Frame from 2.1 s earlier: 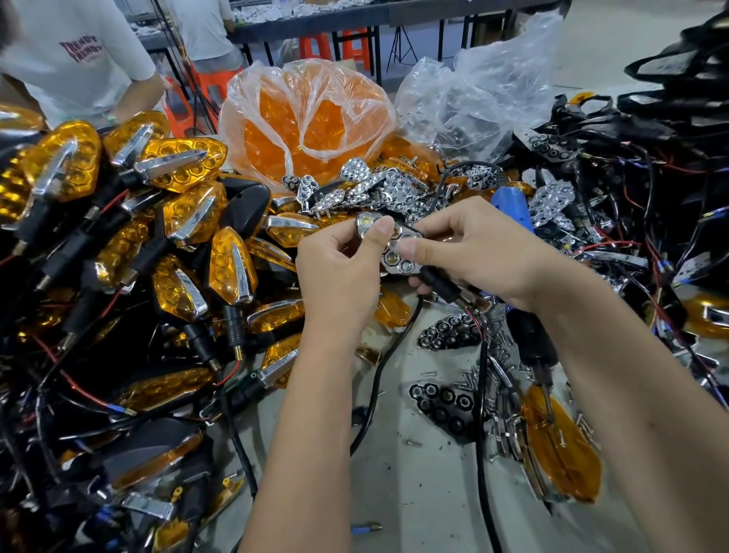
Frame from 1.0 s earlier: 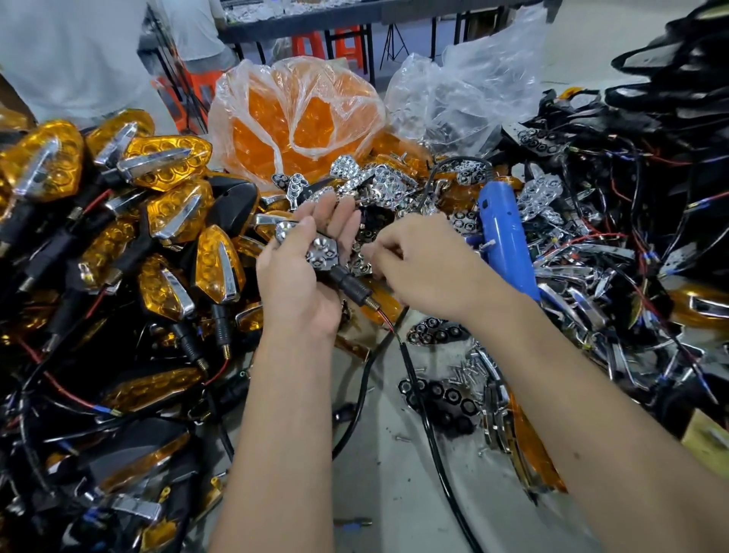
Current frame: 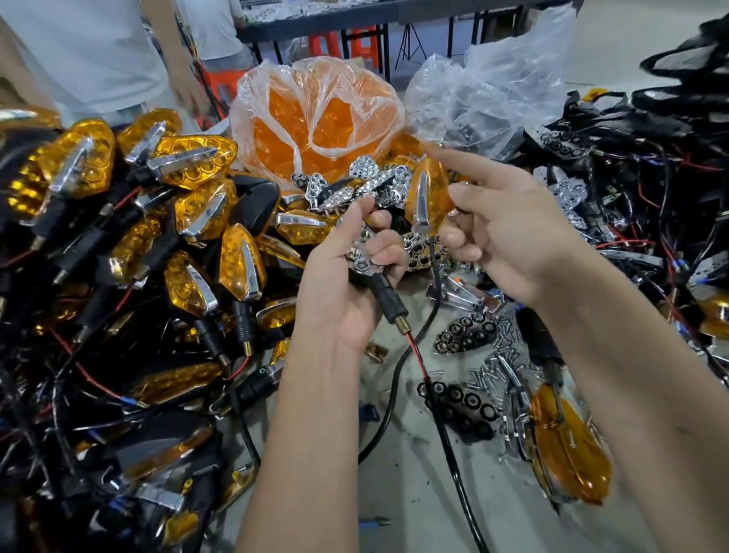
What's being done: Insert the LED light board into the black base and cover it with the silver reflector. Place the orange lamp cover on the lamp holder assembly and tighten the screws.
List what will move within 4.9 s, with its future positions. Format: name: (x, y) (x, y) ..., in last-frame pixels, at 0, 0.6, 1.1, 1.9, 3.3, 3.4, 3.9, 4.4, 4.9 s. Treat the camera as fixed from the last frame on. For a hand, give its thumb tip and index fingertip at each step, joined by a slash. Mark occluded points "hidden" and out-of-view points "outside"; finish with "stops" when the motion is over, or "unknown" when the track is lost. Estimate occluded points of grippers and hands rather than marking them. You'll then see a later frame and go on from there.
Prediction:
black lamp base with reflector and wire: (366, 260) (370, 265) (392, 292) (396, 300) (393, 303) (394, 304) (396, 292) (404, 275) (392, 219)
orange lamp cover with chrome strip: (426, 196) (435, 178) (391, 252) (397, 260) (394, 263) (392, 263) (384, 252) (372, 245) (383, 238)
left hand: (376, 215)/(380, 206) (386, 243)/(370, 225) (406, 252)/(439, 240) (406, 263)/(434, 249) (394, 253)/(419, 253) (392, 251)/(415, 254) (376, 204)/(398, 212) (337, 196)/(376, 187) (363, 204)/(383, 202)
right hand: (448, 190)/(433, 157) (432, 187)/(441, 132) (396, 250)/(382, 206) (384, 260)/(385, 218) (376, 273)/(388, 228) (373, 276)/(383, 227) (377, 266)/(367, 212) (376, 232)/(376, 257) (364, 238)/(390, 233)

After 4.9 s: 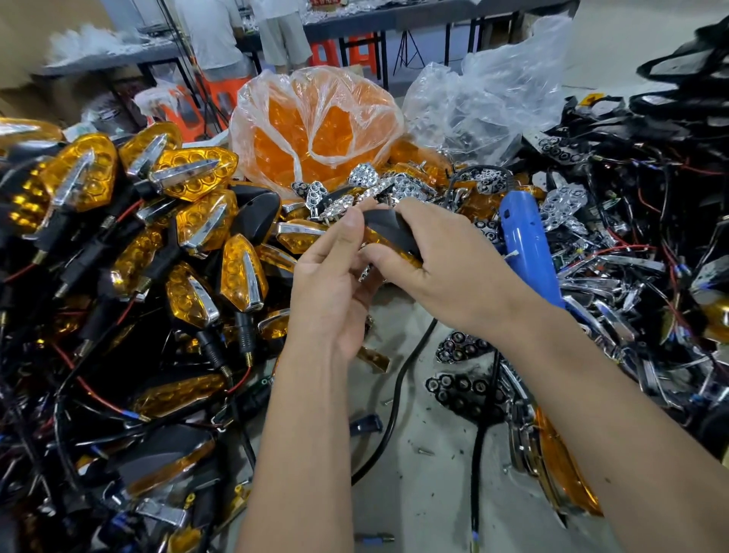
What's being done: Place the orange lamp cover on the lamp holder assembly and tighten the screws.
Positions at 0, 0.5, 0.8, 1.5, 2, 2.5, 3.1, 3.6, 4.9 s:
black lamp base with reflector and wire: (392, 229) (391, 235) (391, 234) (405, 286) (390, 251) (416, 232) (409, 239) (410, 238) (408, 249)
orange lamp cover with chrome strip: (384, 247) (388, 252) (391, 249) (405, 260) hidden hidden hidden (405, 269) (410, 230)
left hand: (363, 215)/(383, 212) (372, 225)/(387, 226) (382, 215)/(382, 236) (335, 198)/(380, 244) (337, 211)/(362, 251) (401, 228)/(395, 221) (388, 220)/(393, 223) (380, 219)/(388, 234) (374, 234)/(377, 226)
right hand: (365, 248)/(391, 243) (366, 246)/(404, 249) (370, 239)/(398, 247) (393, 217)/(393, 259) (392, 266)/(391, 245) (402, 244)/(414, 234) (414, 225)/(408, 227) (408, 250)/(423, 243) (404, 257)/(411, 229)

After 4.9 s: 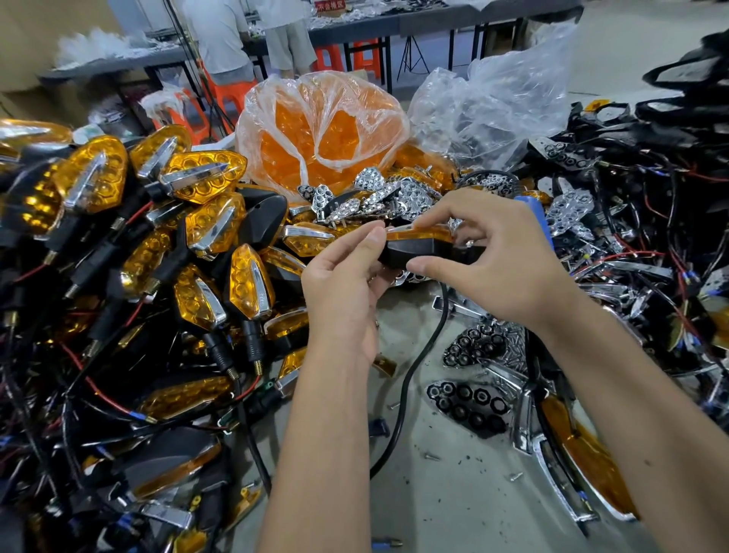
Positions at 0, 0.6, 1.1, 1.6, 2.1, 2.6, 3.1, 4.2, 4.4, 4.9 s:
black lamp base with reflector and wire: (416, 252) (416, 250) (415, 245) (418, 261) (428, 237) (427, 229) (434, 223) (395, 234) (351, 281) (332, 288)
orange lamp cover with chrome strip: (418, 234) (420, 233) (420, 227) (415, 242) (414, 252) (420, 250) (422, 236) (387, 249) (333, 291) (321, 301)
left hand: (381, 237)/(384, 229) (383, 236)/(387, 231) (381, 231)/(391, 224) (384, 224)/(413, 250) (408, 254)/(414, 225) (415, 246)/(412, 212) (406, 228)/(413, 218) (353, 223)/(404, 214) (321, 227)/(338, 244) (311, 204)/(327, 234)
right hand: (411, 260)/(419, 232) (412, 260)/(424, 238) (412, 257)/(426, 234) (406, 275)/(416, 241) (421, 244)/(421, 234) (420, 255)/(429, 226) (422, 237)/(424, 222) (383, 263)/(393, 247) (395, 254)/(427, 283) (440, 447)/(442, 439)

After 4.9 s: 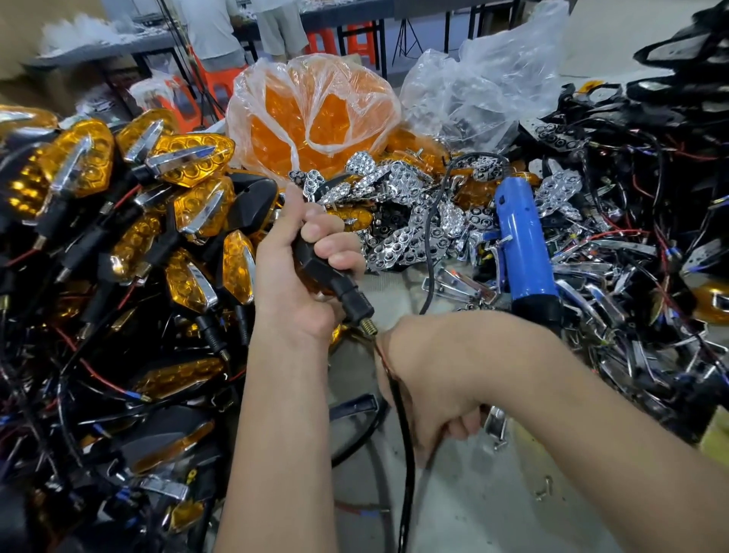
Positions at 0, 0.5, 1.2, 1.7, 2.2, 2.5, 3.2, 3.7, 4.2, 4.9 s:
black lamp base with reflector and wire: (321, 270) (326, 270) (369, 271) (397, 279) (391, 280) (391, 279) (401, 282) (401, 283) (397, 279) (391, 262)
orange lamp cover with chrome strip: (310, 283) (309, 284) (356, 290) (383, 305) hidden hidden hidden hidden hidden hidden
small screw: hidden hidden (411, 205) (406, 210) (390, 240) (390, 240) (395, 245) (398, 244) (402, 230) hidden
left hand: (299, 186)/(314, 216) (329, 223)/(335, 235) (377, 225)/(378, 232) (400, 208)/(412, 249) (397, 229)/(412, 251) (392, 230)/(409, 251) (395, 227)/(419, 255) (397, 227)/(421, 255) (402, 216)/(436, 260) (412, 208)/(408, 228)
right hand: (428, 421)/(430, 414) (434, 367)/(425, 376) (417, 186)/(405, 203) (419, 212)/(408, 206) (401, 242)/(401, 242) (401, 247)/(401, 247) (398, 258)/(405, 258) (397, 263)/(409, 260) (401, 238)/(421, 245) (391, 253)/(391, 260)

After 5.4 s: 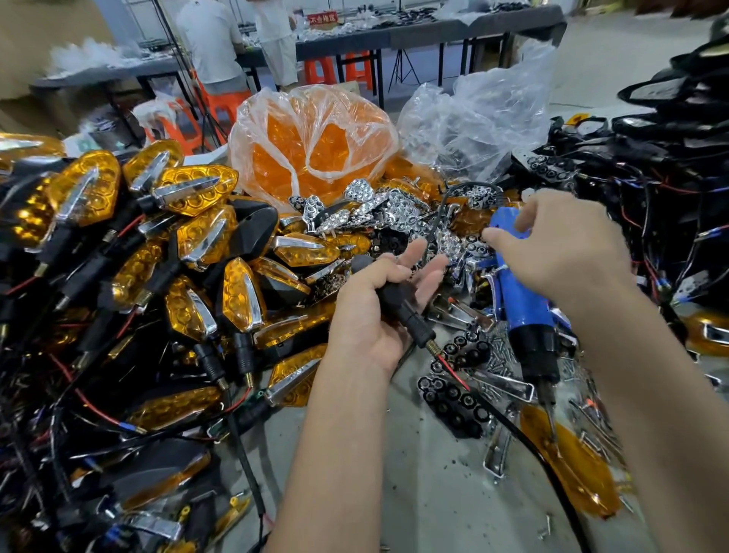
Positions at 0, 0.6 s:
left hand: (414, 278)/(397, 262) (410, 291)/(413, 277)
right hand: (483, 228)/(520, 233) (483, 297)/(530, 277)

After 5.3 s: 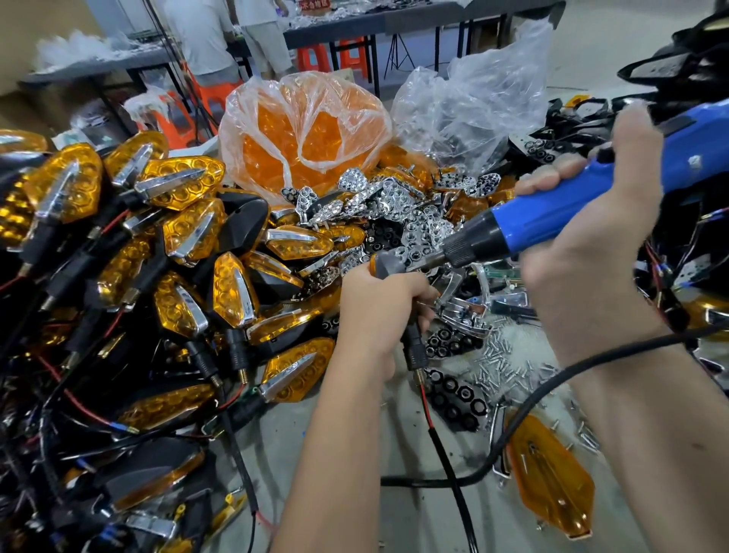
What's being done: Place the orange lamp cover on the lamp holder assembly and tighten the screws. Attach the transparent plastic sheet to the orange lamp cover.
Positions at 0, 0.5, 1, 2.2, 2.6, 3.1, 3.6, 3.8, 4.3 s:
black lamp base with reflector and wire: (399, 291) (391, 282) (401, 281) (160, 145) (178, 219) stops
orange lamp cover with chrome strip: (375, 267) (372, 294) (399, 248) (173, 130) (192, 197) stops
blue electric screwdriver: hidden (550, 222) (495, 248) stops
silver reflector: hidden hidden hidden hidden hidden (417, 260) (420, 226) (453, 206) (454, 205)
left hand: (424, 299)/(412, 290) (379, 257)/(395, 263) (446, 256)/(390, 206) (59, 226)/(66, 212) (194, 214)/(168, 189) (348, 262)/(361, 255) (399, 274)/(411, 269) (469, 313)/(444, 299) (414, 289)/(421, 285)

